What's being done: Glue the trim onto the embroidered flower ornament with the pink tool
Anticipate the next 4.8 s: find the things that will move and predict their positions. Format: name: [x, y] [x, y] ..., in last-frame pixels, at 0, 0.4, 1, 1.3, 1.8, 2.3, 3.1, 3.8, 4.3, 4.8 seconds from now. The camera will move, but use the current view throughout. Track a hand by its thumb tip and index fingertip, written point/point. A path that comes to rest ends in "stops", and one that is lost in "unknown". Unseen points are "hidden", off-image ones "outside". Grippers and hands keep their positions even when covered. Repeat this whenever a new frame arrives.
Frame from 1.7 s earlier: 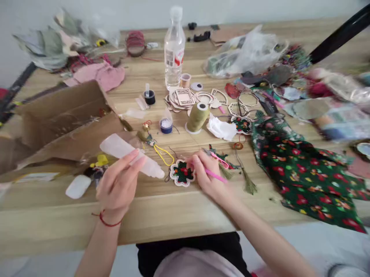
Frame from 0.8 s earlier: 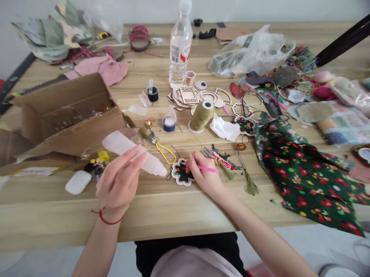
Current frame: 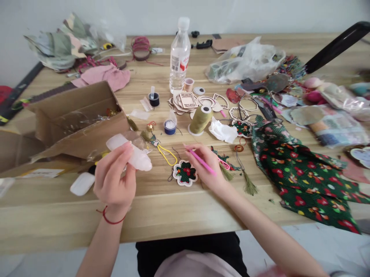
translucent white glue tube: [130, 152] [127, 150] [130, 151] [131, 150] [132, 150] [131, 151] [139, 156] [132, 157] [132, 159] [134, 159]
pink pen-shaped craft tool: [201, 161] [175, 134] [171, 136] [173, 135] [173, 136] [186, 130] [212, 193] [198, 207] [195, 206] [193, 207]
left hand: [130, 156]/[131, 149] [129, 155]/[127, 146] [130, 156]/[133, 148] [131, 156]/[135, 148] [132, 155]/[136, 148] [131, 156]/[134, 148] [140, 162]/[150, 157] [139, 167]/[153, 171] [141, 168]/[148, 173] [141, 168]/[145, 173]
right hand: [187, 153]/[186, 151] [166, 145]/[166, 148] [164, 147]/[164, 151] [165, 145]/[165, 149] [165, 145]/[164, 148] [171, 139]/[170, 144] [192, 187]/[183, 187] [189, 205]/[173, 200] [185, 200]/[172, 200] [183, 204]/[171, 203]

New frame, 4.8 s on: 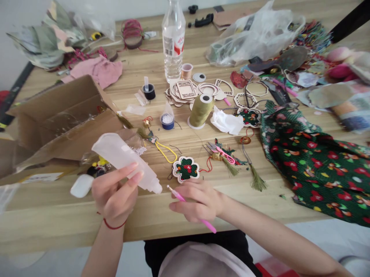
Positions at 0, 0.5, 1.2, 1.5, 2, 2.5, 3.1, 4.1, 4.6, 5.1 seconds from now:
translucent white glue tube: [127, 162] [127, 162] [128, 162] [129, 162] [130, 161] [129, 161] [129, 161] [150, 152] [153, 151] [153, 151]
pink pen-shaped craft tool: [193, 209] [191, 212] [188, 212] [187, 213] [190, 213] [191, 212] [194, 199] [207, 155] [200, 156] [201, 158]
right hand: [182, 207]/[169, 206] [182, 211]/[168, 209] [174, 210]/[166, 211] [174, 208]/[166, 211] [177, 209]/[168, 211] [176, 209]/[168, 211] [182, 192]/[171, 194] [193, 146]/[192, 146] [188, 147]/[185, 147] [189, 147]/[186, 145]

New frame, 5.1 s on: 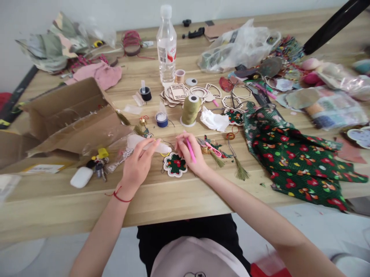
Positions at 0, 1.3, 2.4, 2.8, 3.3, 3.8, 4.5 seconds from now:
pink pen-shaped craft tool: [190, 150] [187, 143] stops
right hand: [179, 141]/[177, 139] [172, 144]/[173, 154] [175, 143]/[176, 153] stops

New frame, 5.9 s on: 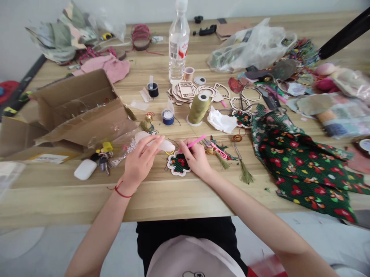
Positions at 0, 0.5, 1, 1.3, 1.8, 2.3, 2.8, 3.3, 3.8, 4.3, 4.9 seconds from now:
left hand: [158, 148]/[164, 137] [157, 148]/[164, 137] [158, 148]/[164, 137] [158, 148]/[164, 137] [157, 147]/[164, 137] [157, 148]/[164, 136] [156, 148]/[162, 135] [157, 148]/[162, 136] [157, 148]/[163, 136] [157, 148]/[163, 136] [152, 144]/[152, 132]
right hand: [180, 142]/[180, 154] [180, 142]/[181, 154] [180, 142]/[180, 154] [180, 143]/[180, 154] [180, 145]/[176, 141] [179, 144]/[179, 151] [181, 142]/[183, 153] stops

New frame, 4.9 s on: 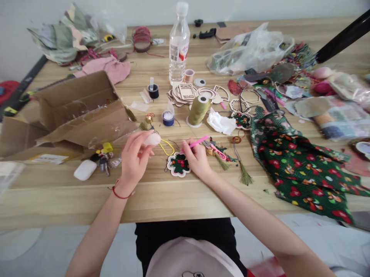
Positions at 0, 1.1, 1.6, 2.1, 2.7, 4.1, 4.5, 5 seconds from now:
left hand: [153, 145]/[152, 133] [118, 130]/[127, 126] [113, 132]/[126, 123] [99, 131]/[119, 115] [89, 132]/[107, 112] [73, 130]/[100, 108] stops

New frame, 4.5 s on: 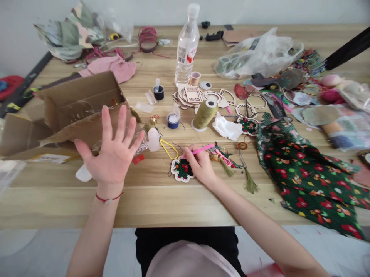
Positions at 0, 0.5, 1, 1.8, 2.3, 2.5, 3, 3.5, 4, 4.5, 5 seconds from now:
pink pen-shaped craft tool: [199, 149] [198, 151] [212, 164] [187, 136] [173, 125] [172, 125] [174, 124] [173, 123] [166, 123] [164, 126] [162, 128]
left hand: [78, 132]/[103, 109] [78, 133]/[104, 109] [76, 133]/[103, 110] [76, 134]/[105, 111] [76, 137]/[103, 119] [74, 139]/[105, 121] [62, 145]/[105, 133] [63, 148]/[96, 141] [64, 138]/[87, 142] [65, 138]/[89, 142] [67, 138]/[88, 143]
right hand: [185, 148]/[184, 159] [184, 149]/[184, 160] [194, 152]/[185, 150] [173, 137]/[168, 138] [157, 130]/[159, 134] [159, 131]/[159, 135] [160, 129]/[160, 134] [161, 126]/[161, 134] [158, 132]/[158, 137] stops

